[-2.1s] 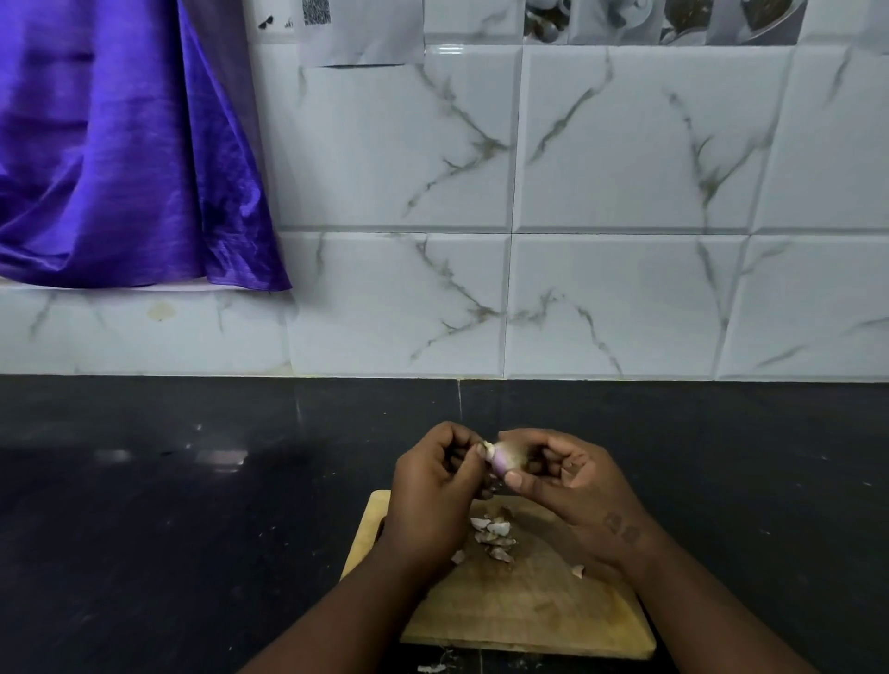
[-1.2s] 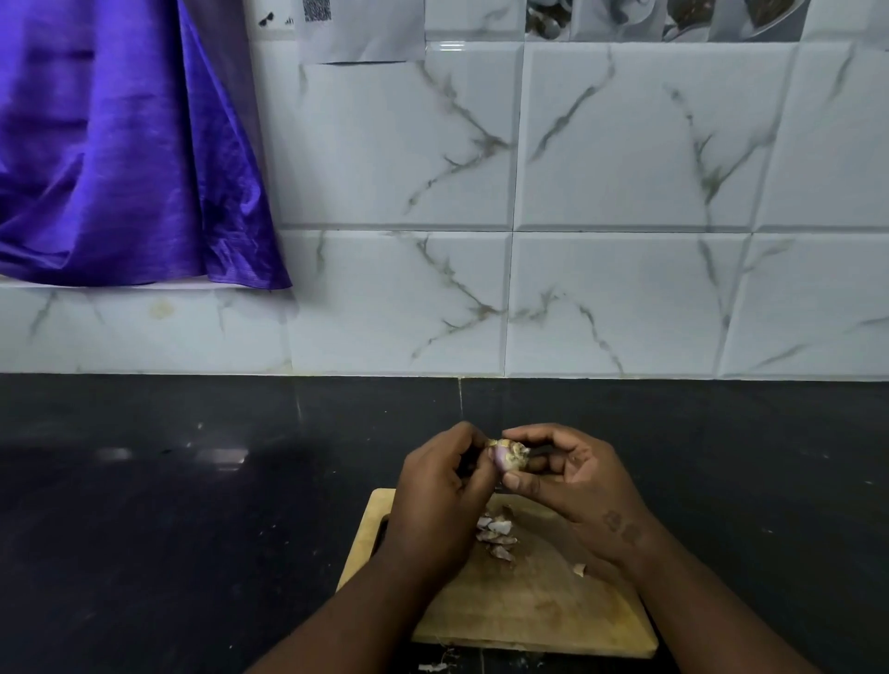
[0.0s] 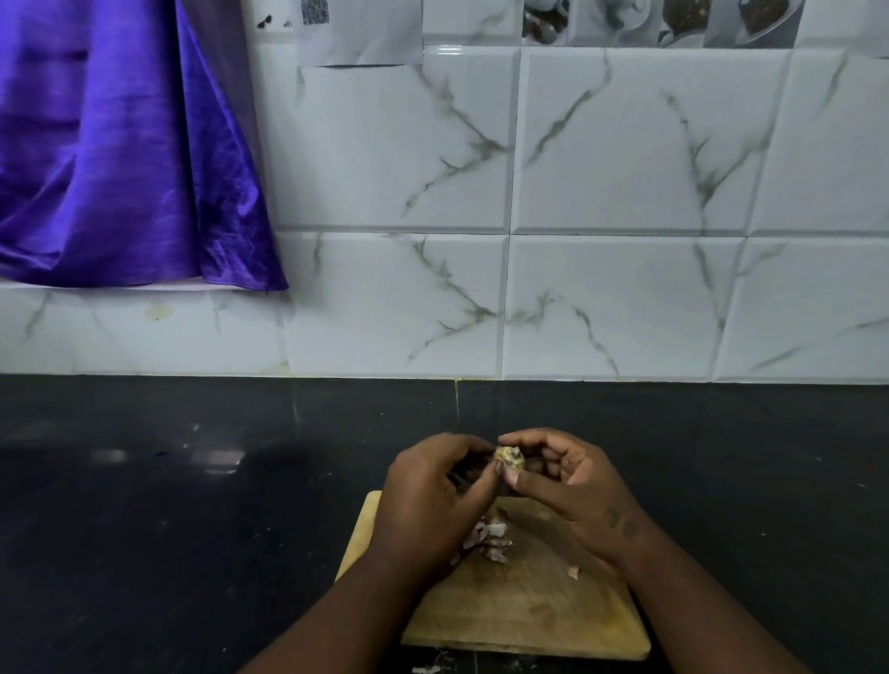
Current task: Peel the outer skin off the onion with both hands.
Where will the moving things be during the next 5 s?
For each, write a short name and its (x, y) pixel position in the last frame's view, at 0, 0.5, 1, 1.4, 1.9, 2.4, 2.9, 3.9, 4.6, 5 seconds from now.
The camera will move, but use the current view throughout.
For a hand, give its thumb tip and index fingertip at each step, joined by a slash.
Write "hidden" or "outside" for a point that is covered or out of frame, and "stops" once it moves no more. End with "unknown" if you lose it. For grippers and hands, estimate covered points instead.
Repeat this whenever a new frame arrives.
small purple onion: (508, 461) (508, 463) (502, 459) (526, 428) (502, 453) stops
left hand: (496, 466)/(496, 449) (491, 459)/(495, 458) (468, 456)/(472, 465) (472, 480)/(469, 499) (485, 448)/(491, 455) (486, 454)/(489, 458) (468, 452)/(480, 460) (486, 455)/(480, 482) (491, 453)/(491, 468) (484, 450)/(487, 466)
right hand: (507, 476)/(503, 442) (501, 487)/(503, 444) (501, 479)/(501, 438) (537, 439)/(526, 409) (510, 468)/(501, 432) (503, 474)/(501, 440) stops

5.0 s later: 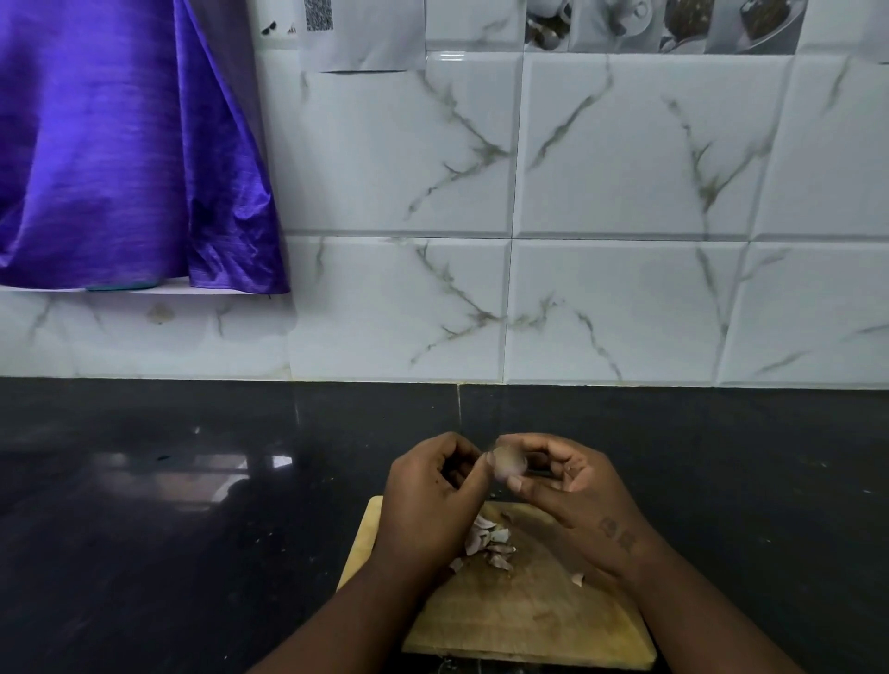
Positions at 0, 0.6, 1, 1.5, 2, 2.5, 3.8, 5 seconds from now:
left hand: (487, 455)/(490, 472) (469, 456)/(471, 475) (472, 457)/(484, 463) (484, 455)/(504, 443) (493, 472)/(499, 472) (510, 474)/(497, 445) (498, 458)/(504, 468) (496, 465)/(505, 447)
right hand: (508, 483)/(504, 441) (510, 487)/(504, 445) (510, 478)/(504, 426) (523, 459)/(515, 435) (518, 463)/(521, 441) (526, 454)/(518, 449) (524, 453)/(516, 467) (506, 494)/(508, 451)

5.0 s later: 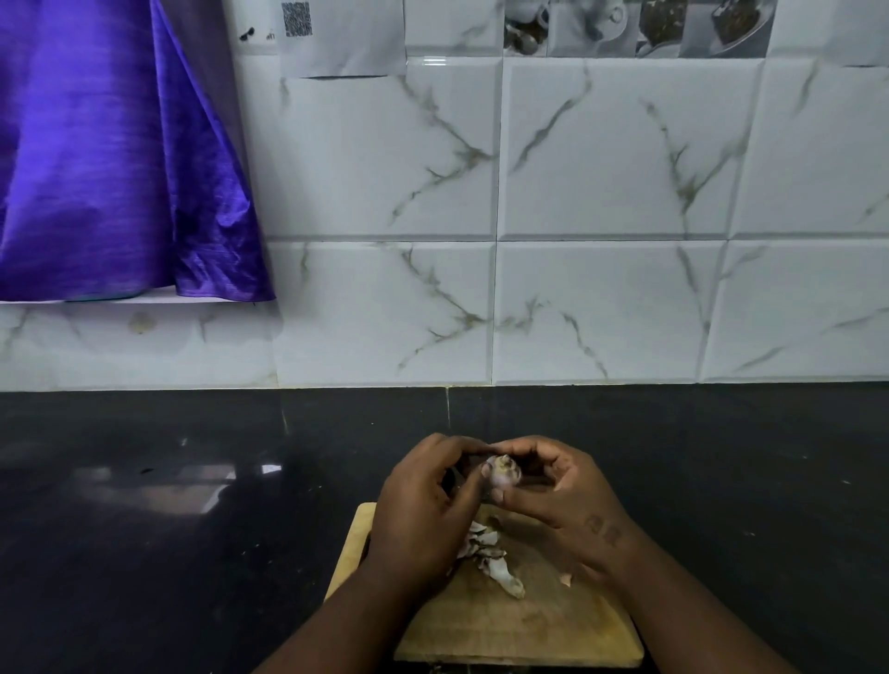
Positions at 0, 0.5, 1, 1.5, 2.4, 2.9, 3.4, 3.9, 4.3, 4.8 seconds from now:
left hand: (483, 467)/(492, 450) (480, 474)/(489, 463) (475, 473)/(486, 463) (485, 477)/(487, 454) (481, 473)/(485, 474) (485, 472)/(491, 451) (482, 470)/(488, 455) (483, 478)/(492, 475) (480, 480)/(485, 486) (472, 471)/(487, 463)

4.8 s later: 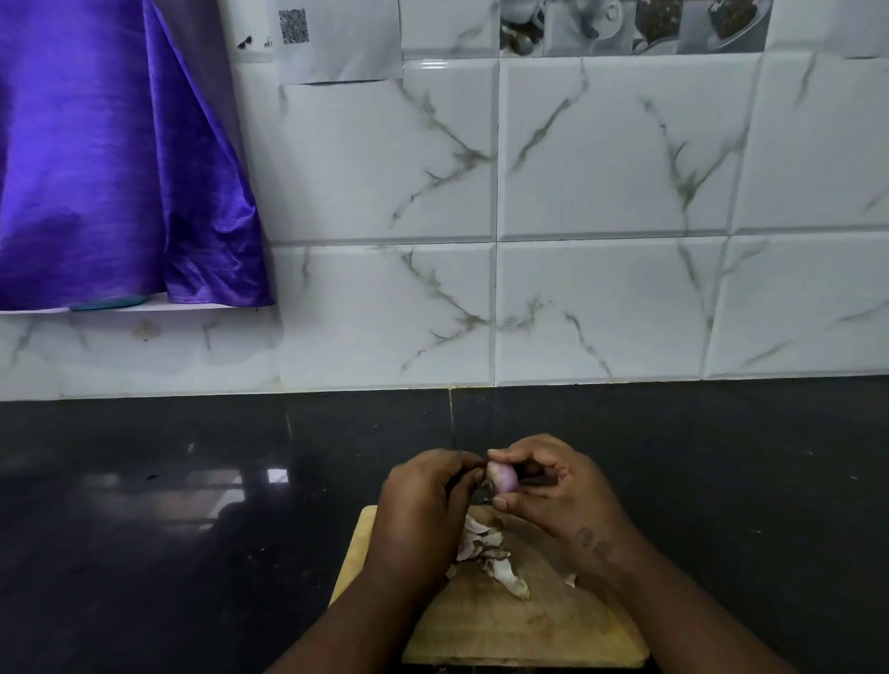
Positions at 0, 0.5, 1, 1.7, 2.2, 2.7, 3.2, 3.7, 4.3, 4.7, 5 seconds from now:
right hand: (496, 504)/(494, 460) (496, 504)/(502, 465) (491, 498)/(494, 460) (495, 499)/(498, 451) (494, 512)/(494, 462) (490, 500)/(495, 465) (492, 497)/(493, 455) (492, 502)/(493, 453) (494, 484)/(493, 453) (492, 492)/(494, 459) (493, 499)/(496, 459)

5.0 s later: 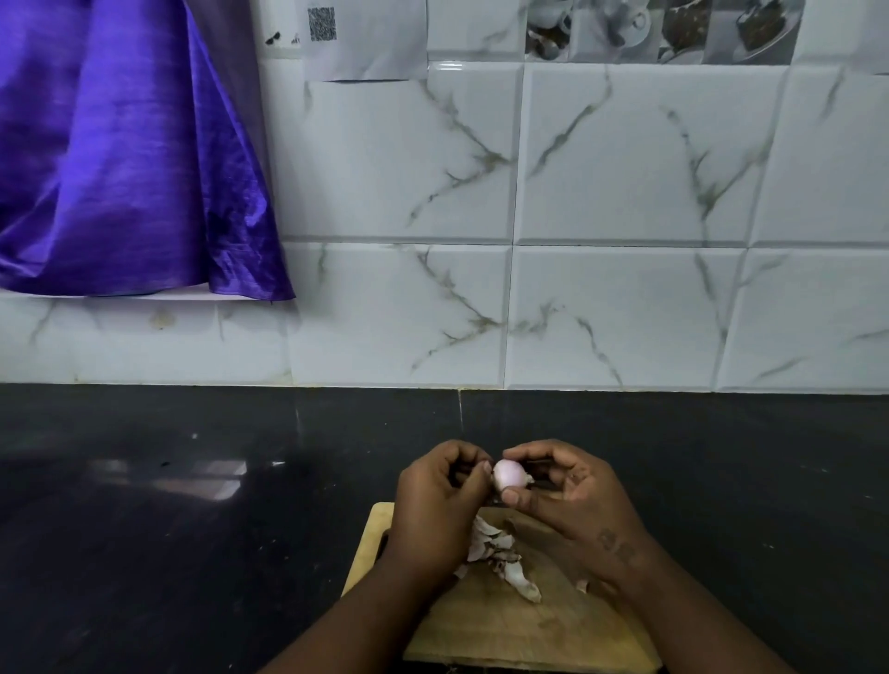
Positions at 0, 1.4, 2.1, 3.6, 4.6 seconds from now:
left hand: (479, 466)/(493, 469) (481, 468)/(494, 472) (488, 470)/(506, 460) (493, 472)/(508, 464) (491, 466)/(500, 449)
right hand: (507, 501)/(511, 461) (509, 492)/(510, 447) (504, 499)/(507, 466) (511, 481)/(510, 454) (516, 497)/(518, 457)

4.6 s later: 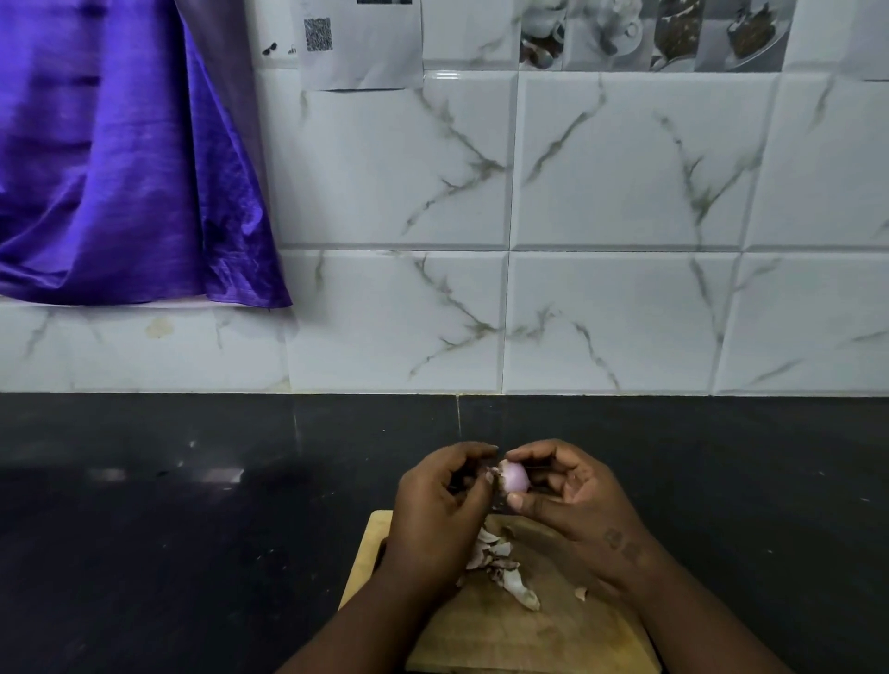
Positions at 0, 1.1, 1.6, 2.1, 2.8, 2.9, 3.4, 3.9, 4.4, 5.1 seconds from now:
left hand: (488, 474)/(498, 456) (495, 481)/(499, 458) (498, 482)/(503, 478) (462, 481)/(475, 482) (494, 481)/(498, 477) (495, 485)/(496, 484) (482, 473)/(498, 463) (502, 496)/(511, 486) (504, 488)/(505, 491) (494, 479)/(498, 472)
right hand: (513, 504)/(515, 464) (512, 505)/(509, 460) (508, 520)/(509, 472) (514, 511)/(517, 463) (511, 508)/(518, 463) (510, 511)/(519, 466) (520, 487)/(516, 455) (515, 496)/(513, 461) (516, 502)/(509, 462) (512, 509)/(512, 463)

